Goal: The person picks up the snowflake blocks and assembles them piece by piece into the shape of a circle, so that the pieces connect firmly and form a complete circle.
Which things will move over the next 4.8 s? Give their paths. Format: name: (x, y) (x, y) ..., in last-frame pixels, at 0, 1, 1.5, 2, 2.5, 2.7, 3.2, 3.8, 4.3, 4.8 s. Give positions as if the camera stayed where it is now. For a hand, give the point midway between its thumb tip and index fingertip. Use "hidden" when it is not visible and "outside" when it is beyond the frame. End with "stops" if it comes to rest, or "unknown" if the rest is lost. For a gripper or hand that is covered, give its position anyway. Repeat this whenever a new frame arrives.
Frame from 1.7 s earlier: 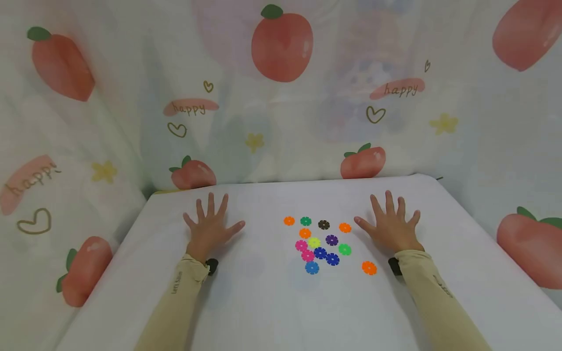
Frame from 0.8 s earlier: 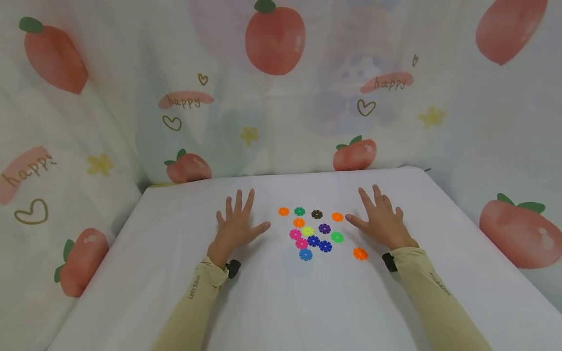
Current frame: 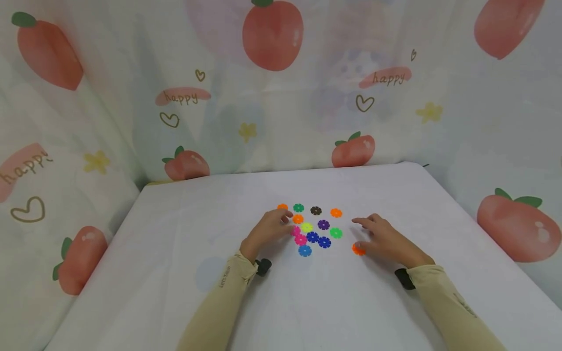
pink snowflake block: (296, 232) (290, 228) (284, 228) (285, 231) (291, 231) (293, 233) (296, 234) (287, 226) (282, 224) (282, 224)
orange snowflake block: (358, 249) (357, 246) (346, 237) (322, 230) (306, 229) (305, 232) (304, 233) (296, 225) (290, 223) (290, 224)
left hand: (304, 222) (300, 230) (294, 230) (295, 233) (299, 233) (303, 235) (305, 235) (296, 229) (292, 227) (292, 227)
right hand: (362, 234) (366, 244) (354, 233) (332, 226) (318, 225) (317, 226) (315, 227) (319, 223) (331, 236) (335, 235)

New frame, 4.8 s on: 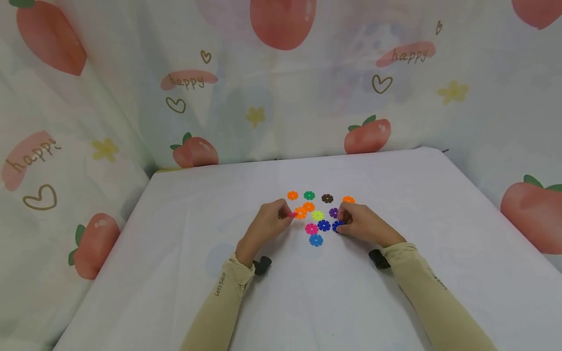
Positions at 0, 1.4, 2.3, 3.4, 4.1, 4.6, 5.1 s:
pink snowflake block: (292, 214) (303, 220) (295, 226) (287, 224) (288, 227) (291, 229) (295, 231)
orange snowflake block: (300, 214) (310, 218) (302, 222) (293, 219) (295, 222) (298, 224) (302, 226)
dark blue snowflake block: (338, 226) (320, 219) (308, 217) (301, 213) (303, 217) (306, 219) (309, 222)
light green snowflake block: hidden hidden hidden (346, 226) (340, 223) (328, 219) (320, 220)
left hand: (302, 218) (314, 223) (311, 214) (304, 213) (306, 216) (308, 218) (313, 220)
right hand: (347, 225) (332, 220) (319, 218) (357, 226) (348, 218) (339, 215) (331, 215)

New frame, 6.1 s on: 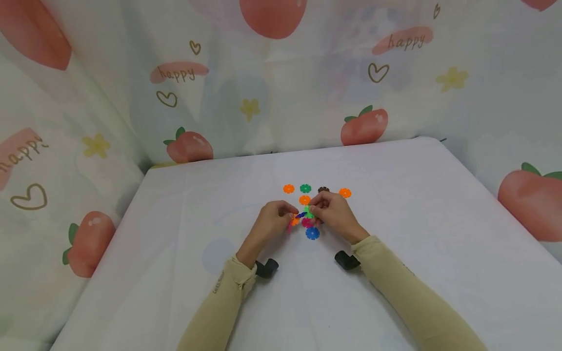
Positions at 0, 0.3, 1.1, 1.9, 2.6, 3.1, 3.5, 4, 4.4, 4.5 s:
pink snowflake block: (290, 229) (287, 240) (280, 246) stops
orange snowflake block: (294, 221) (288, 231) (278, 235) stops
dark blue snowflake block: (301, 214) (293, 222) (284, 227) stops
light green snowflake block: (309, 212) (299, 218) (290, 222) stops
dark blue snowflake block: (319, 218) (319, 218) (319, 218) (319, 218) (319, 216) (318, 217) (308, 219) (298, 220) stops
left hand: (305, 214) (300, 221) (297, 219) stops
right hand: (319, 206) (309, 212) (311, 208) (329, 219) (328, 218) (330, 216) (321, 218) (311, 221) stops

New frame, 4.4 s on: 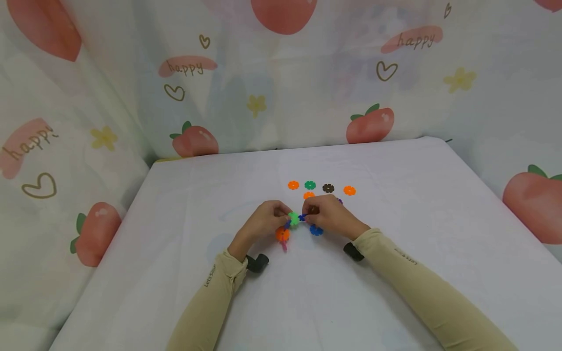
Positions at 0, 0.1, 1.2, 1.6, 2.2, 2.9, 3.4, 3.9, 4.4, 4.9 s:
light green snowflake block: (294, 219) (294, 219) (294, 219) (292, 222) (286, 221) stops
dark blue snowflake block: (302, 216) (302, 216) (299, 215) (299, 216) (292, 213) stops
orange snowflake block: (350, 190) (350, 190) (350, 190) (350, 190) (353, 191) (357, 191) (349, 195) (323, 198) (304, 203) (298, 205)
right hand: (315, 218) (314, 218) (310, 214) (312, 208) (339, 192) (362, 193) (357, 193) (332, 195) (313, 200) (307, 202)

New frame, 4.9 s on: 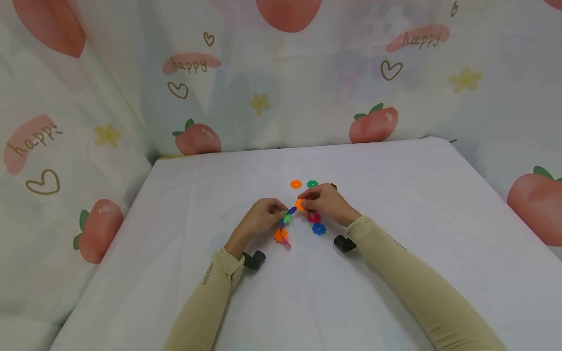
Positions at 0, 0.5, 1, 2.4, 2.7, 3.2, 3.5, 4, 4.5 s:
pink snowflake block: (286, 244) (284, 245) (293, 244) (293, 250) stops
orange snowflake block: (280, 235) (279, 236) (285, 238) (284, 246) stops
dark blue snowflake block: (283, 225) (281, 225) (284, 229) (280, 235) stops
light green snowflake block: (287, 218) (285, 219) (285, 222) (279, 227) stops
dark blue snowflake block: (292, 211) (290, 211) (290, 212) (284, 218) stops
orange snowflake block: (300, 205) (297, 208) (296, 206) (289, 211) stops
yellow snowflake block: (320, 204) (320, 204) (320, 204) (320, 204) (318, 203) (321, 203) (317, 204) (306, 209) (299, 211)
right hand: (310, 202) (306, 204) (305, 205) (326, 192) (327, 202) (330, 202) (327, 205) (317, 210) (311, 213)

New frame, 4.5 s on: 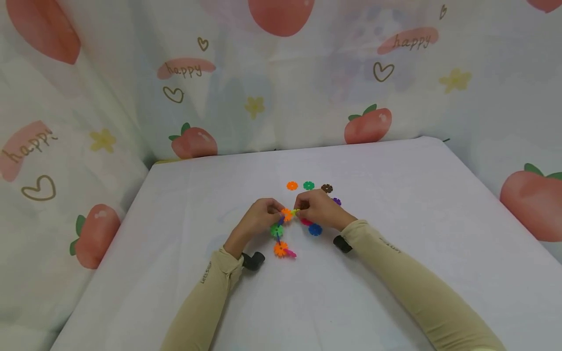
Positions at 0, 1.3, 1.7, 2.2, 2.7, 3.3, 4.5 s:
dark brown snowflake block: (327, 188) hidden hidden hidden (329, 190) (323, 194) (292, 205)
right hand: (307, 214) (305, 201) (312, 188) (328, 186) (336, 190) (332, 190) (303, 202)

